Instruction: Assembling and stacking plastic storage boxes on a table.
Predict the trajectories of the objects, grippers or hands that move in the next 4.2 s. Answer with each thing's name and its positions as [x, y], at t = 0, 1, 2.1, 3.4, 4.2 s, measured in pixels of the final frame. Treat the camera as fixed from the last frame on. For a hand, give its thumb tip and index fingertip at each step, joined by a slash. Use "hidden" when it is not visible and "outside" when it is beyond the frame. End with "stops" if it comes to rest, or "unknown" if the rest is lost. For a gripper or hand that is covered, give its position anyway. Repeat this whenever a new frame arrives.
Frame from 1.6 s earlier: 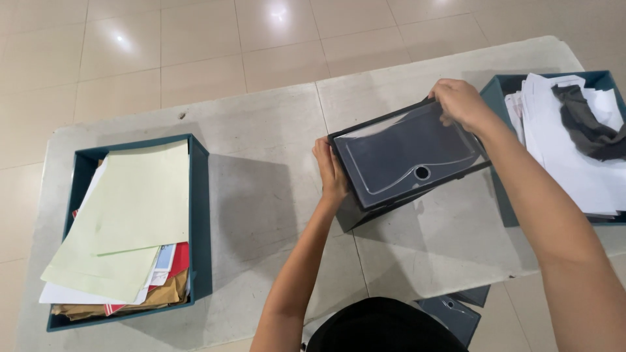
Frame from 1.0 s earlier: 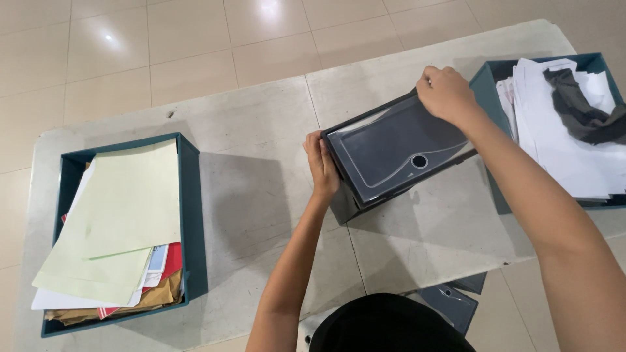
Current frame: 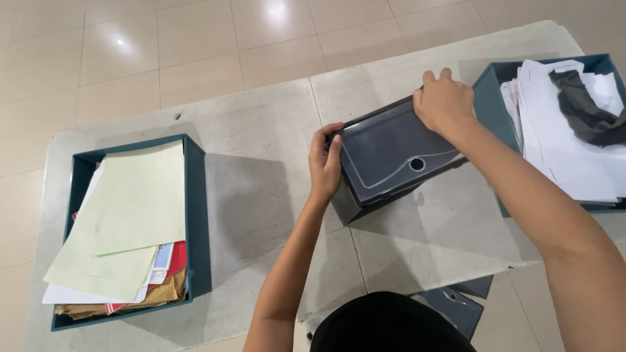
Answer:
black plastic storage box with clear lid: [398, 156] [395, 157] [390, 158] [383, 163] [385, 167]
left hand: [338, 138]/[340, 126] [329, 143]/[330, 131] [327, 140]/[330, 127] [376, 124]/[366, 117] [381, 128]/[372, 120]
right hand: [419, 91]/[432, 84] [427, 94]/[412, 77] [416, 94]/[412, 94] [436, 108]/[424, 106] [433, 111]/[432, 110]

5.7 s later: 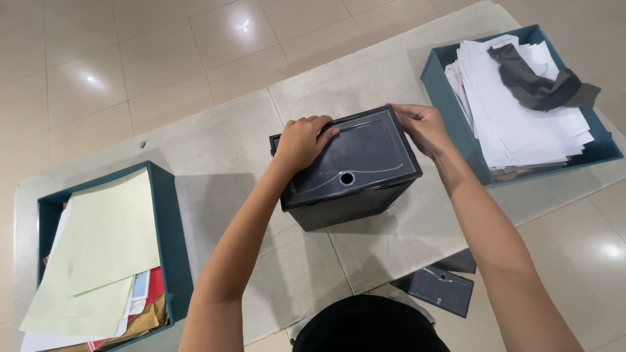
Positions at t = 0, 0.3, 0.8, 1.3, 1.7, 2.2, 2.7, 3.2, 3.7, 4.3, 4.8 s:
black plastic storage box with clear lid: [347, 166] [347, 166] [346, 169] [339, 164] [337, 162] stops
left hand: [336, 131]/[330, 124] [336, 130]/[328, 125] [334, 140]/[349, 136] [361, 195]/[340, 126] [359, 188]/[343, 126] [356, 185]/[345, 129] [356, 189]/[345, 130] [350, 189]/[345, 130] [351, 193]/[365, 137] [346, 190]/[367, 140] [348, 187]/[369, 139]
right hand: [395, 113]/[388, 106] [395, 115]/[388, 110] [414, 128]/[397, 116] [384, 180]/[396, 148] [384, 178]/[397, 147] [382, 181]/[387, 164] [384, 182]/[394, 153] [390, 179]/[396, 156] [390, 181]/[394, 162] [389, 180]/[393, 163] [390, 178]/[398, 161]

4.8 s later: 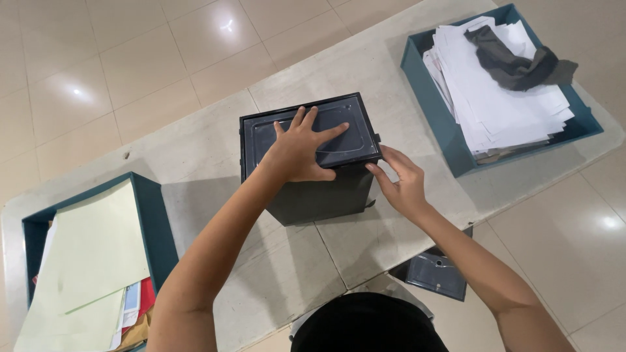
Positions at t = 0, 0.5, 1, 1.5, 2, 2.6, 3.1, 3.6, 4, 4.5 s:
black plastic storage box with clear lid: [312, 153] [311, 154] [308, 153] [307, 152] [306, 153] [306, 151] [305, 141] stops
left hand: [330, 178]/[347, 128] [328, 183]/[345, 132] [330, 182]/[344, 132] [336, 181]/[343, 129] [333, 186]/[344, 134] [334, 184]/[345, 133] [337, 161]/[331, 132] [324, 153]/[333, 136] [334, 162]/[335, 137] [333, 164]/[335, 140]
right hand: [369, 165]/[376, 147] [370, 171]/[375, 148] [370, 171]/[374, 152] [370, 169]/[367, 161] [372, 171]/[373, 159] [370, 170]/[373, 152] [366, 156]/[369, 139] [367, 156]/[369, 141] [366, 157]/[368, 141] [367, 159]/[357, 144]

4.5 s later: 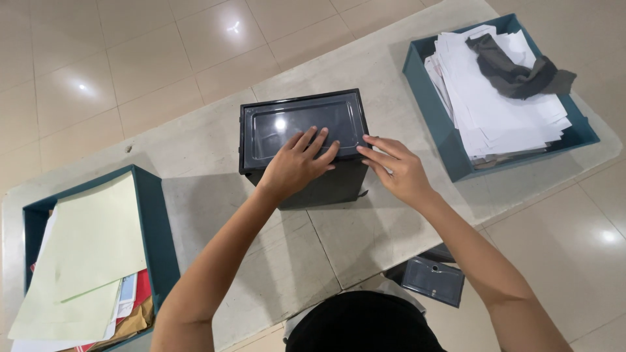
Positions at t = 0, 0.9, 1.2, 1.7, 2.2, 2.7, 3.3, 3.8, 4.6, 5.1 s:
left hand: [333, 167]/[336, 143] [293, 185]/[285, 171] [290, 184]/[288, 181] [285, 182]/[275, 179] [272, 184]/[268, 180] [260, 184]/[244, 173] [256, 186]/[249, 176] [259, 187]/[254, 179] [255, 190]/[248, 169] [258, 188]/[259, 175]
right hand: [367, 163]/[358, 148] [372, 160]/[363, 148] [380, 160]/[355, 153] [378, 162]/[357, 155] [382, 161]/[358, 154] [383, 162]/[357, 156] [385, 162]/[358, 157] [383, 160]/[359, 156] [387, 159]/[359, 156] [388, 158]/[362, 156]

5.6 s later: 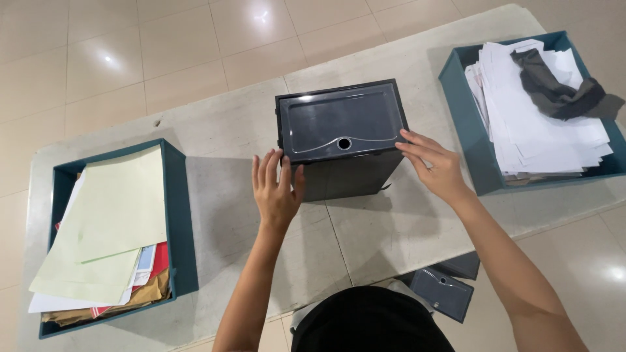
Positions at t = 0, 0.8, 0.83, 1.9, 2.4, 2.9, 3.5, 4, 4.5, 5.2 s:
black plastic storage box with clear lid: [341, 134] [339, 130] [339, 130] [305, 123] [304, 121] [308, 119] [313, 118] [318, 119] [321, 117] [320, 124]
left hand: [299, 167]/[289, 155] [360, 158]/[381, 135] [359, 158]/[381, 136] [293, 137]/[250, 111] [276, 109]/[254, 73] [278, 106]/[265, 78] [278, 97]/[279, 103] [282, 99]/[274, 102] [269, 116]/[283, 107] [286, 177]/[304, 175]
right hand: [404, 153]/[398, 143] [399, 153]/[401, 141] [399, 153]/[401, 142] [341, 169]/[343, 145] [337, 152]/[339, 147] [326, 82]/[326, 55] [338, 81]/[346, 61] [339, 101]/[336, 96] [362, 107]/[343, 113] [337, 187]/[353, 162]

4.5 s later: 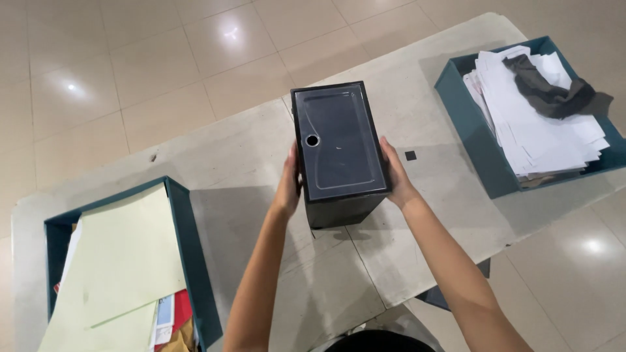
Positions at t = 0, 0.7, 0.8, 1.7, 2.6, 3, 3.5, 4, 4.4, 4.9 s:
black plastic storage box with clear lid: [340, 150] [330, 151] [344, 153] [365, 163] [384, 172] [418, 190] [594, 237] [535, 272] [479, 268] [470, 238]
left hand: [288, 154]/[296, 141] [297, 206]/[313, 201] [303, 209]/[315, 200] [355, 256]/[343, 227] [332, 137]/[337, 126] [366, 205]/[361, 185] [483, 252]/[475, 209] [478, 290]/[464, 253] [436, 285]/[424, 255] [431, 256]/[418, 237]
right hand: [384, 139]/[360, 142] [361, 218]/[371, 189] [369, 228]/[380, 197] [385, 241]/[394, 224] [380, 236]/[433, 217] [465, 227]/[479, 209] outside [608, 305]/[599, 293] [533, 289]/[529, 282] [514, 251]/[515, 247]

